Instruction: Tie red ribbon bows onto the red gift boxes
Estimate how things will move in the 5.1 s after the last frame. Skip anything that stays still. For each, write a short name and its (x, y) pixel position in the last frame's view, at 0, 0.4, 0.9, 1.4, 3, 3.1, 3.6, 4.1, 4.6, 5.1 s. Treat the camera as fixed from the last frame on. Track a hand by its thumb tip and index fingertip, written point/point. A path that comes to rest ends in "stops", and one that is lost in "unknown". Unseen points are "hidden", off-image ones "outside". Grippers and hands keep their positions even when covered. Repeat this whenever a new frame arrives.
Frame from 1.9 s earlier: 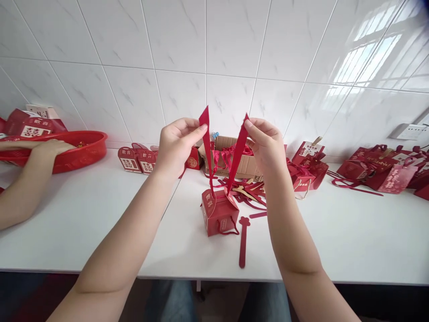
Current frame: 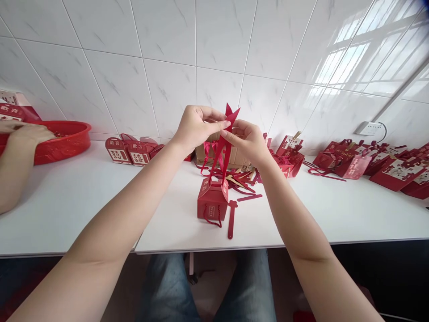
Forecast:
red gift box with cord handles: (213, 200) (216, 200) (216, 200) (216, 200) (222, 198) (221, 198) (223, 196) (220, 192) (218, 196) (219, 197)
red satin ribbon: (225, 143) (224, 144) (226, 153) (224, 162) (222, 185) (220, 187) (224, 186) (220, 185) (218, 189) (218, 190)
left hand: (231, 125)/(224, 121) (229, 126)/(219, 120) (225, 159)/(226, 160) unknown
right hand: (222, 133)/(222, 132) (223, 130)/(227, 144) (226, 138)/(225, 141) (233, 147)/(223, 155) (264, 173)/(269, 174) (261, 176)/(266, 174) (230, 198)/(220, 174) (223, 195)/(221, 180) (223, 189)/(224, 190) (224, 190)/(225, 191)

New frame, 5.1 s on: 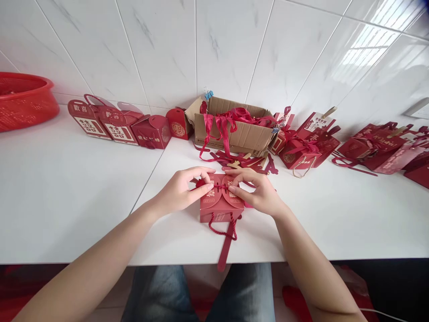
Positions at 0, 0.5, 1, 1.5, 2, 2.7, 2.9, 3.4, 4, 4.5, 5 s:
red satin ribbon: (221, 187) (221, 188) (223, 187) (227, 190) (228, 189) (235, 186) (234, 183) (229, 176) (225, 176) (226, 175) (226, 180)
left hand: (214, 185)/(209, 189) (210, 187)/(207, 191) (209, 187)/(206, 191) (210, 186)/(207, 190) (210, 187)/(207, 190) (219, 178)/(216, 180) (237, 180)/(227, 179) (220, 171)/(219, 173) (223, 172)/(223, 179) (227, 168)/(223, 174) (215, 186)/(211, 185)
right hand: (230, 189)/(230, 190) (230, 191)/(232, 192) (235, 185)/(239, 183) (235, 198)/(250, 197) (240, 194)/(253, 200) (240, 190)/(227, 180) (236, 188)/(225, 178) (236, 179)/(234, 182) (224, 183)/(222, 176) (225, 179)/(225, 181) (226, 187)/(223, 185)

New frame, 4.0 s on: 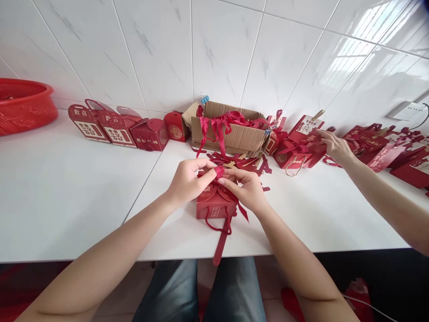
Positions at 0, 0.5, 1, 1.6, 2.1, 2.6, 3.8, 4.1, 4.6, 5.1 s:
red satin ribbon: (220, 174) (220, 173) (221, 178) (219, 173) (220, 176) (220, 175) (216, 175) (218, 175) (217, 183) (217, 187)
left hand: (218, 170)/(218, 176) (221, 166)/(218, 171) (211, 183)/(207, 182) (213, 180)/(213, 175) (225, 161)/(222, 158) (217, 177)/(207, 181) (219, 178)/(218, 167) (219, 176)/(216, 165) (214, 180)/(216, 181) (213, 182)/(216, 182)
right hand: (219, 180)/(218, 174) (220, 176)/(220, 178) (221, 183)/(218, 182) (220, 176)/(218, 180) (217, 180)/(221, 190) (217, 181)/(224, 171) (218, 182)/(218, 184) (220, 178)/(218, 187) (223, 177)/(220, 179) (236, 192)/(239, 194)

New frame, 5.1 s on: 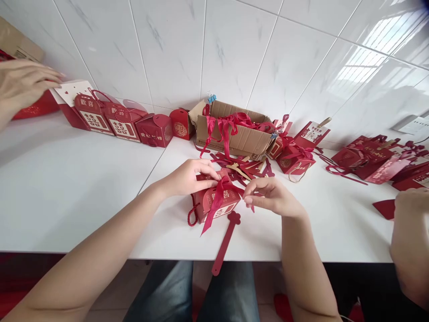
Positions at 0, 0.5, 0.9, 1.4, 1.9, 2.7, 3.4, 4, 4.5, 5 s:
left hand: (217, 183)/(220, 183) (219, 186)/(222, 186) (217, 185)/(219, 187) (207, 182)/(206, 185) (215, 181)/(217, 185) (220, 183)/(220, 184) (214, 184)/(214, 184) (217, 180)/(215, 183) (220, 178)/(215, 186) (222, 176)/(218, 181)
right hand: (241, 195)/(243, 197) (243, 208)/(242, 205) (228, 190)/(216, 180) (233, 189)/(216, 186) (235, 187)/(213, 182) (230, 190)/(213, 192) (230, 193)/(222, 180) (235, 191)/(222, 189) (237, 192)/(219, 186) (233, 196)/(215, 200)

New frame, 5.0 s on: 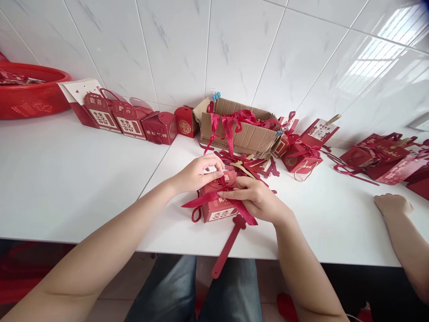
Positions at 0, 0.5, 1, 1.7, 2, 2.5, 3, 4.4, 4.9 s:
left hand: (226, 173)/(221, 178) (225, 176)/(227, 169) (226, 191)/(231, 179) (219, 181)/(231, 176) (218, 177)/(229, 170) (218, 178)/(228, 167) (217, 174)/(223, 161) (225, 171)/(218, 161) (219, 158)/(218, 161)
right hand: (237, 193)/(219, 196) (239, 192)/(220, 197) (238, 193)/(220, 196) (237, 193)/(219, 197) (237, 193)/(219, 197) (238, 192)/(225, 182) (239, 194)/(222, 189) (240, 197)/(221, 190) (254, 167)/(241, 171)

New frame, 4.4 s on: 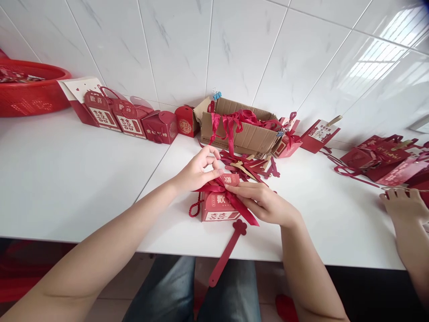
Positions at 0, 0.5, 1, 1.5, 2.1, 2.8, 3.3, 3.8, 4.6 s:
red gift box with cord handles: (221, 199) (222, 194) (223, 194) (223, 193) (221, 167) (214, 164) (211, 173) (216, 164) (221, 167)
red satin ribbon: (221, 186) (225, 183) (225, 182) (227, 182) (223, 166) (216, 159) (212, 167) (216, 157) (223, 159)
left hand: (226, 171)/(218, 161) (220, 157)/(219, 161) (215, 178)/(222, 170) (220, 200)/(226, 164) (213, 182)/(214, 143) (213, 184)/(198, 145) (210, 185)/(193, 148) (216, 180)/(196, 144) (217, 183)/(203, 148)
right hand: (241, 197)/(221, 190) (254, 167)/(242, 171) (244, 186)/(250, 184) (242, 179)/(246, 179) (243, 171)/(241, 168) (234, 182)/(232, 164) (232, 195)/(236, 173) (233, 181)/(240, 161) (240, 179)/(241, 165)

